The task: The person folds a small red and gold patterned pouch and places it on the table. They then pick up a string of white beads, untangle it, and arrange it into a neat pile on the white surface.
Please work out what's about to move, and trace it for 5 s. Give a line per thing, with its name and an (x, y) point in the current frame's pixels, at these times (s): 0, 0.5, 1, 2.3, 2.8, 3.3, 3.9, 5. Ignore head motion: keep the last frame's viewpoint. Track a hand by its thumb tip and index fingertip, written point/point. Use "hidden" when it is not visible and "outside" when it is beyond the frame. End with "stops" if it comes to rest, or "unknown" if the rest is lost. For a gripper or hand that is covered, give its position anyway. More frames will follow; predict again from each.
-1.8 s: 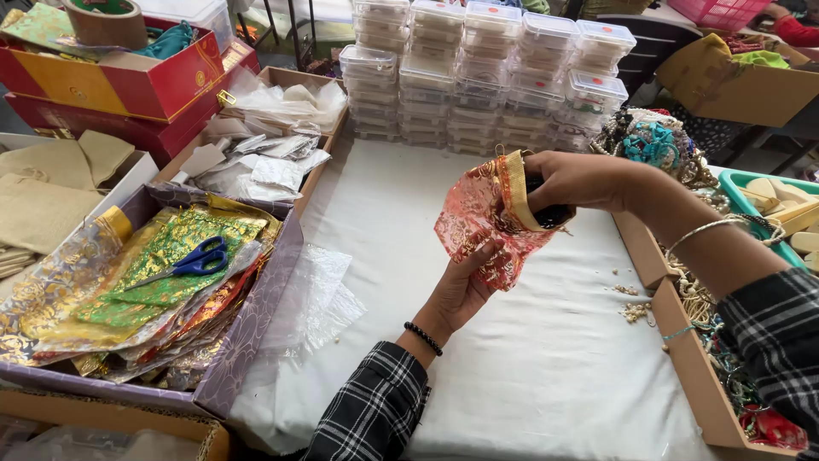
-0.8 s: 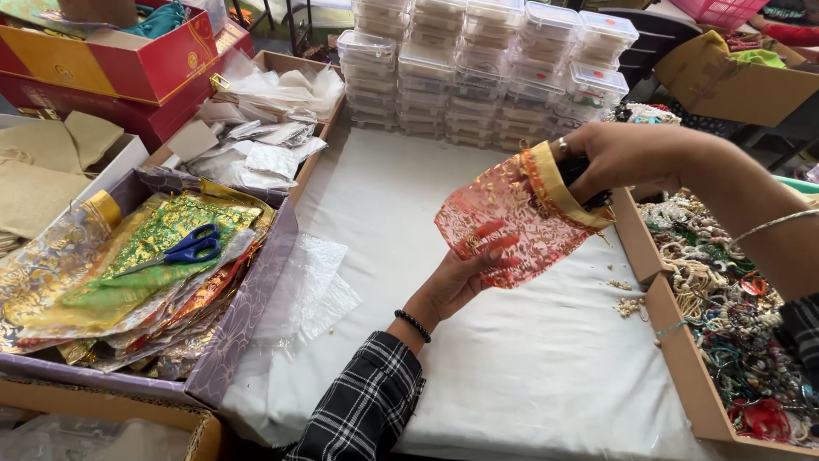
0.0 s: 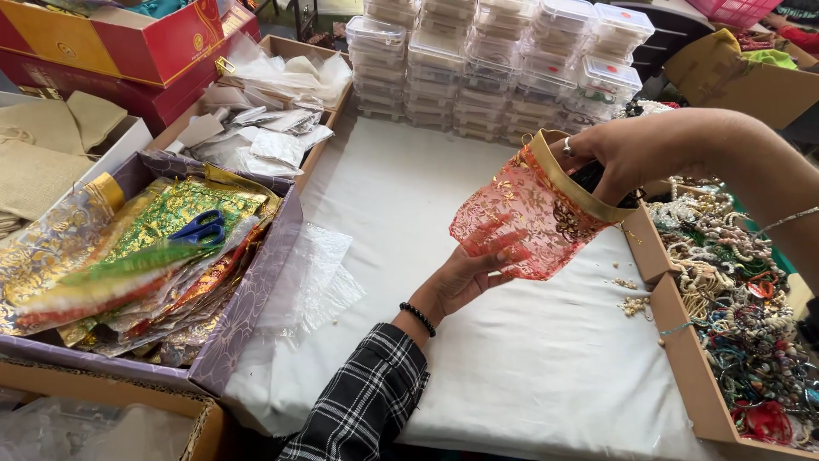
red and gold patterned pouch: (535, 209) (535, 212) (531, 211) (512, 220) (558, 225) (557, 295) (527, 266) (529, 247)
dark bead bundle: (586, 202) (560, 232) (535, 247) (468, 233) (537, 261) (535, 323) (509, 300) (529, 225)
left hand: (506, 254)/(509, 221) (517, 266)/(522, 229) (516, 265)/(523, 227) (498, 250)/(509, 227) (517, 256)/(508, 197) (520, 285)/(500, 294) (522, 211)/(520, 208) (493, 271)/(495, 261)
right hand: (582, 222)/(546, 188) (604, 215)/(572, 182) (590, 198)/(571, 181) (542, 213)/(515, 178) (602, 212)/(575, 182) (626, 222)/(625, 231) (582, 243)/(586, 242) (564, 283)/(568, 267)

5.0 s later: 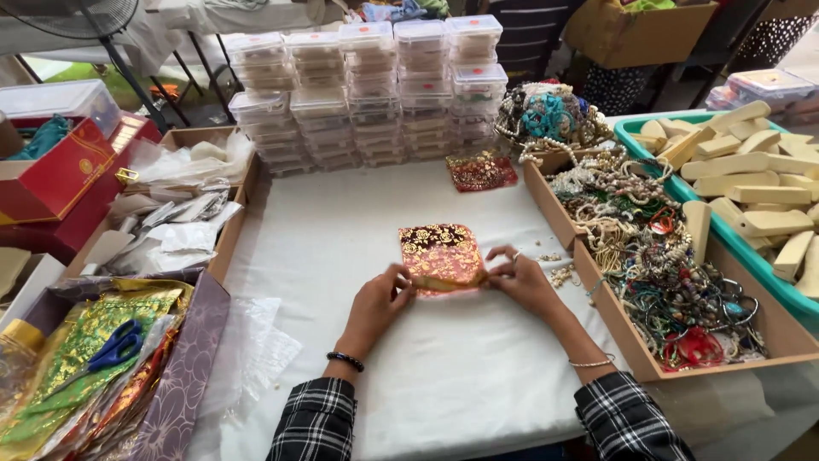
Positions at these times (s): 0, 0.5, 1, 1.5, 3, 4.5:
red and gold patterned pouch: (442, 259) (438, 254) (436, 255) (440, 266) (439, 269) (448, 289)
dark bead bundle: (435, 237) (431, 234) (431, 234) (436, 252) (435, 255) hidden
right hand: (488, 281)/(487, 265) (476, 282)/(474, 269) (477, 284)/(473, 275) (481, 275)/(480, 276) (483, 296)/(473, 283) (475, 267)/(478, 265)

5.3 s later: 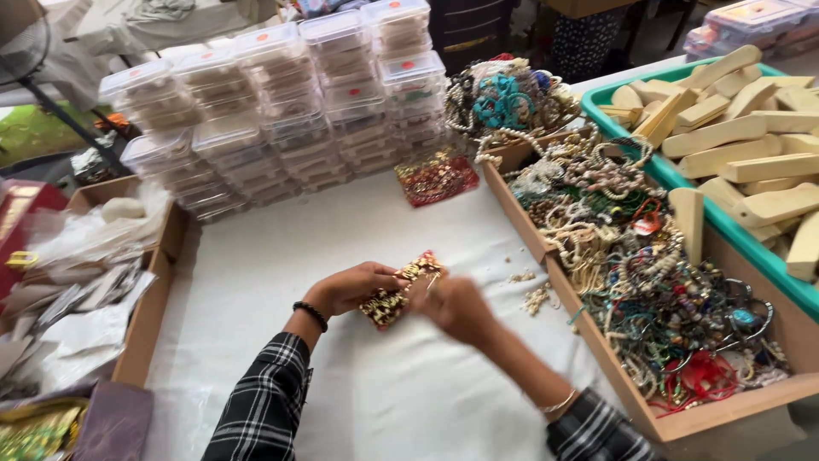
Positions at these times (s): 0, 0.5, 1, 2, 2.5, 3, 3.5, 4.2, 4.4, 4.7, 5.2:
red and gold patterned pouch: (402, 289) (438, 199) (447, 190) (439, 169) stops
string of white beads: hidden (532, 162) (532, 162) (541, 141) (492, 118) (372, 231) (375, 318) (383, 283) (388, 268) (384, 257) (402, 297)
left hand: (404, 288)/(410, 291) (446, 196)/(442, 199) (458, 194)/(452, 183) (543, 150)/(527, 144) (507, 69)/(507, 74) (360, 167)/(371, 158) (364, 295)/(344, 270) (294, 266)/(300, 271) (274, 262)/(280, 247) (274, 264)/(271, 235) (344, 270)/(391, 253)
right hand: (416, 293)/(424, 308) (386, 341)/(405, 339) (393, 334)/(391, 334) (385, 351)/(384, 342) (383, 302)/(382, 303) (490, 204)/(459, 197) (412, 265)/(408, 268) (451, 226)/(443, 244) (487, 209)/(478, 228) (489, 214)/(464, 213) (440, 270)/(409, 289)

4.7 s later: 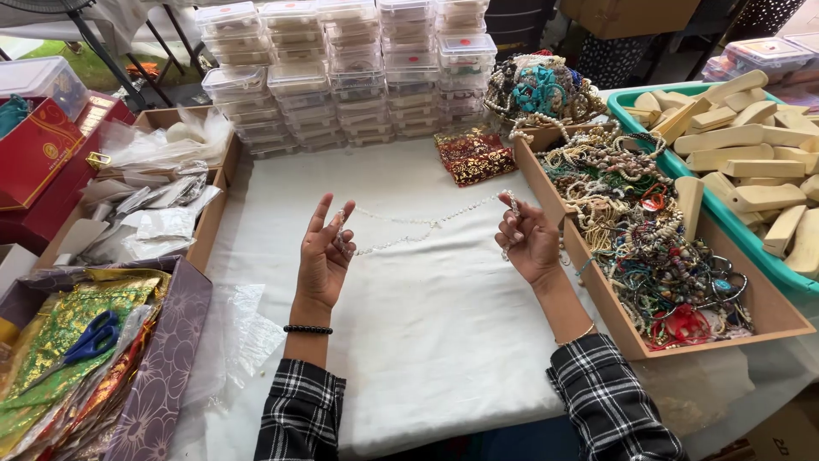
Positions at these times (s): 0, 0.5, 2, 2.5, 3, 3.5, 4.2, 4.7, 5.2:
string of white beads: (431, 227) (444, 263) (437, 296) (427, 276) (433, 234) (411, 246) (415, 239) (423, 253) (426, 267)
left hand: (337, 219)/(333, 196) (397, 232)/(435, 227) (411, 241)/(453, 252) (414, 237)/(443, 243) (391, 240)/(387, 227) (354, 241)/(366, 224) (310, 219)/(323, 207) (401, 258)/(401, 250) (409, 277)/(413, 275)
right hand: (528, 201)/(504, 199) (481, 243)/(449, 259) (464, 242)/(458, 266) (469, 227)/(461, 244) (531, 202)/(519, 211) (539, 200)/(528, 211) (568, 204)/(552, 219) (557, 198)/(515, 206) (449, 262)/(447, 257)

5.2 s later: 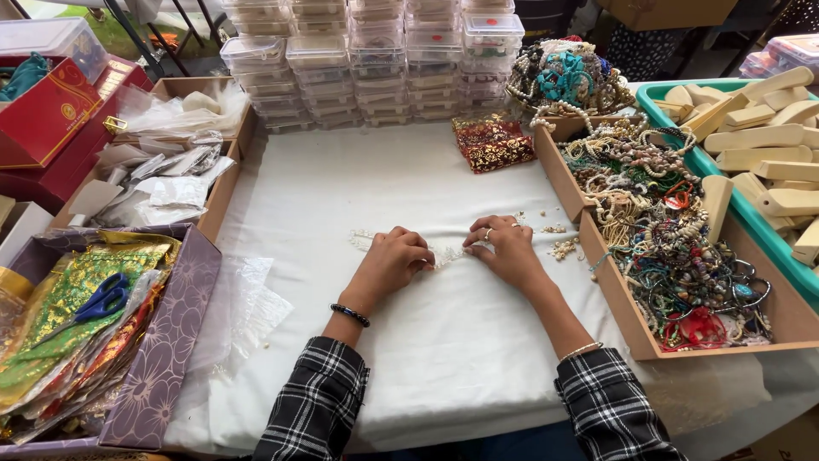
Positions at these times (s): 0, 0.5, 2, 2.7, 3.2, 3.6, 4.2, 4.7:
string of white beads: (444, 255) (467, 234) (439, 239) (438, 243) (424, 239) (430, 237) (427, 245) (431, 244)
left hand: (428, 265)/(431, 262) (416, 228)/(408, 254) (355, 209)/(364, 212) (358, 209)/(369, 212) (344, 207)/(355, 210) (350, 209)/(359, 213) (410, 219)/(421, 215) (381, 205)/(391, 199)
right hand: (469, 251)/(467, 246) (524, 206)/(516, 221) (483, 249)/(487, 254) (482, 243)/(481, 239) (484, 243)/(485, 240) (482, 235)/(486, 232) (443, 264)/(442, 233) (462, 249)/(452, 251)

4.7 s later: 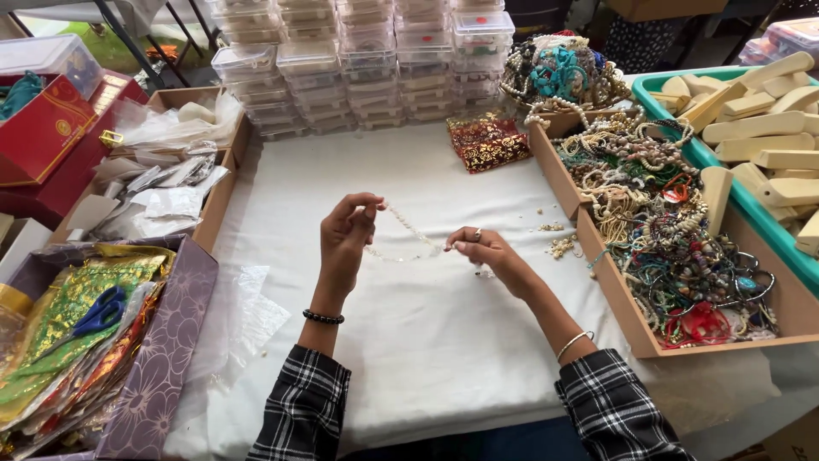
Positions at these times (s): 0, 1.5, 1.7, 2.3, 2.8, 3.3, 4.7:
string of white beads: (426, 245) (439, 236) (438, 234) (448, 250) (440, 249) (441, 251) (436, 258)
left hand: (373, 207)/(384, 201) (363, 202)/(374, 202) (366, 203)/(377, 203) (440, 249)/(448, 235) (446, 255)/(443, 239) (440, 256)/(439, 243) (424, 263)/(454, 253)
right hand: (457, 248)/(448, 251) (459, 232)/(459, 240) (466, 230)/(467, 243) (460, 246)/(454, 246) (456, 247)/(456, 243) (455, 245)/(448, 248) (445, 264)/(452, 253)

